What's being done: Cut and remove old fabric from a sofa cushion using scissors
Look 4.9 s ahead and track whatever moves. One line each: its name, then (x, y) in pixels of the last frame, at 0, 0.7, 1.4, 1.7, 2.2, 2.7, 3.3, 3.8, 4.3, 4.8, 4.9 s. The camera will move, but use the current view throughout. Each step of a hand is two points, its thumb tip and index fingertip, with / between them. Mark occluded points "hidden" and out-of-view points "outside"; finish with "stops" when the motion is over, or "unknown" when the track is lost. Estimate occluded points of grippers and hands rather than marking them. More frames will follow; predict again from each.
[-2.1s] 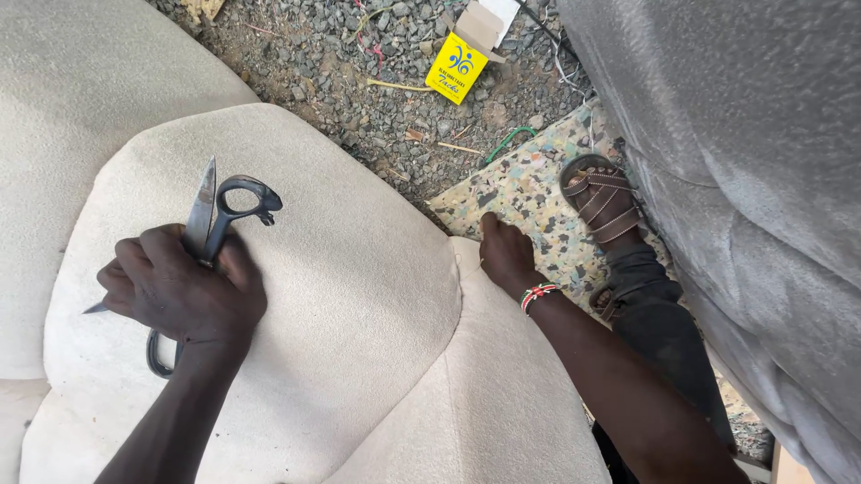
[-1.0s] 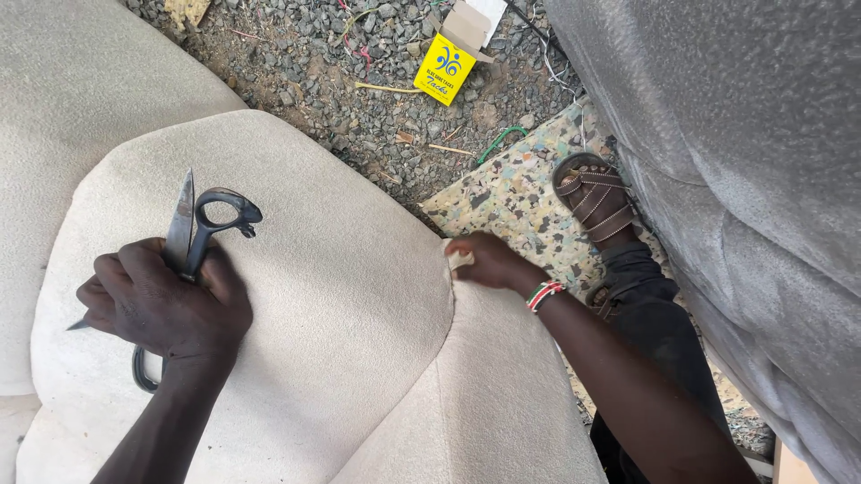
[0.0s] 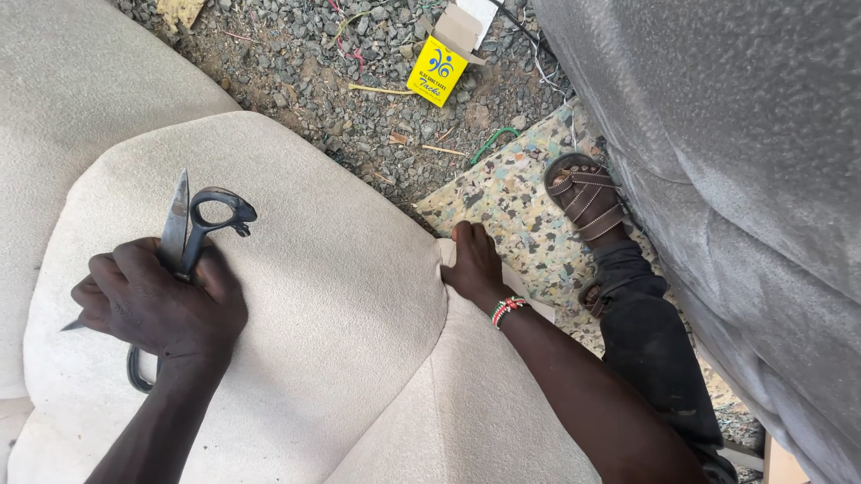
right hand: (443, 269)/(456, 243) (550, 181)/(547, 163) (444, 266)/(439, 251) (440, 258)/(442, 243) (451, 243)/(441, 229) (476, 254)/(480, 244) (444, 242)/(442, 225) (478, 238)/(487, 218) (440, 248)/(449, 222) (473, 237)/(469, 231) (447, 251)/(450, 245)

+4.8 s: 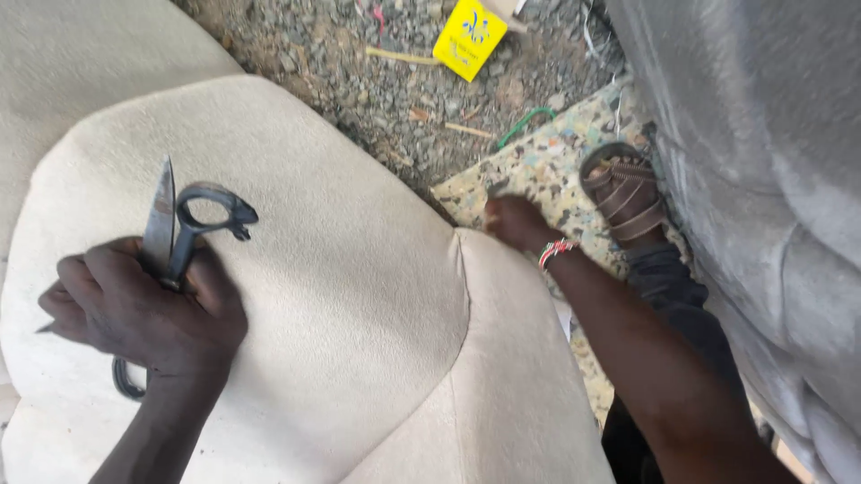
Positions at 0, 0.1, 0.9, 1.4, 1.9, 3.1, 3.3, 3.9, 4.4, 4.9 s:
left hand: (182, 253)/(143, 260) (180, 255)/(142, 259) (178, 256)/(140, 260) (173, 262)/(133, 265) (178, 265)/(139, 268) (168, 264)/(132, 274) (169, 263)/(135, 272) (164, 255)/(134, 275) stops
right hand: (494, 221)/(489, 214) (464, 235)/(468, 228) (455, 228)/(455, 234) (564, 153)/(573, 151) (450, 238)/(468, 209) (445, 236)/(449, 216) (451, 235)/(469, 228) (499, 179)/(491, 171) (457, 219)/(450, 225) (459, 205)/(462, 206)

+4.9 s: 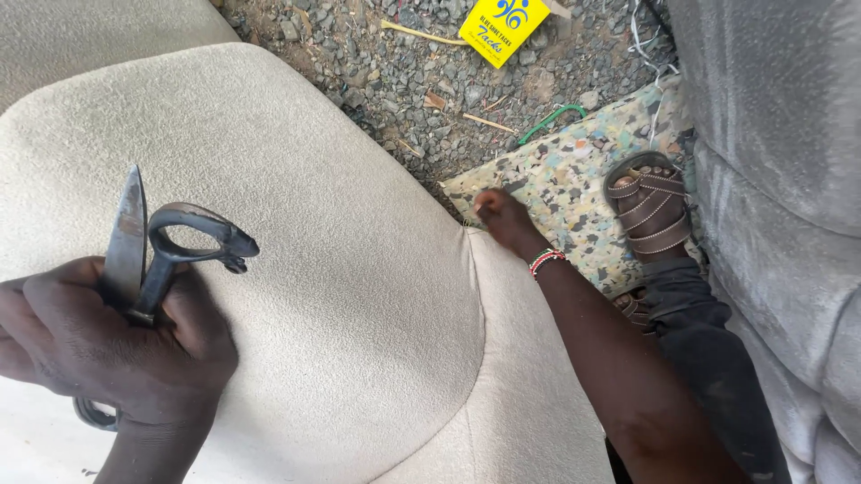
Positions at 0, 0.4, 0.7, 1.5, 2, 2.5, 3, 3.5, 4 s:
yellow tack box: (503, 27) (503, 27) (503, 27) (503, 27) (503, 27) (503, 27) (503, 27) (484, 52) outside
left hand: (154, 271)/(114, 295) (157, 273)/(115, 294) (160, 273)/(116, 296) (154, 279)/(117, 299) (142, 281)/(104, 293) (180, 280)/(111, 280) (174, 265)/(120, 296) (175, 272)/(133, 309) unknown
right hand: (476, 206)/(479, 207) (470, 220)/(478, 228) (485, 212)/(487, 207) (471, 196)/(472, 215) outside (596, 374)/(588, 313) (525, 66)/(539, 36) (479, 119)/(493, 41) unknown

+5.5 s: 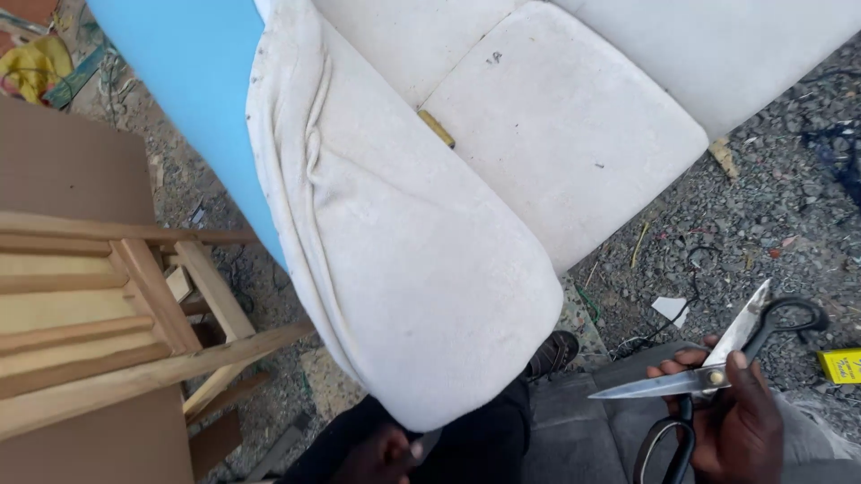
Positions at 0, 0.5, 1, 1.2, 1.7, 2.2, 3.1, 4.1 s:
black-handled tailor scissors: (713, 378) (767, 401) outside outside outside (455, 444) (286, 88) (287, 96)
cream fabric sofa cover: (404, 222) (399, 219) (430, 232) (460, 187) (482, 196) (476, 188) (430, 122) (410, 81)
left hand: (418, 446)/(405, 457) (383, 389)/(381, 408) (556, 382)/(535, 409) (629, 308)/(609, 328) (540, 383)/(545, 314) outside (304, 111)/(270, 90) (294, 96)/(272, 98)
right hand: (738, 358)/(708, 339) (791, 370)/(763, 363) outside outside outside (584, 467)/(550, 411) (569, 322)/(574, 319) (463, 91)/(452, 98)

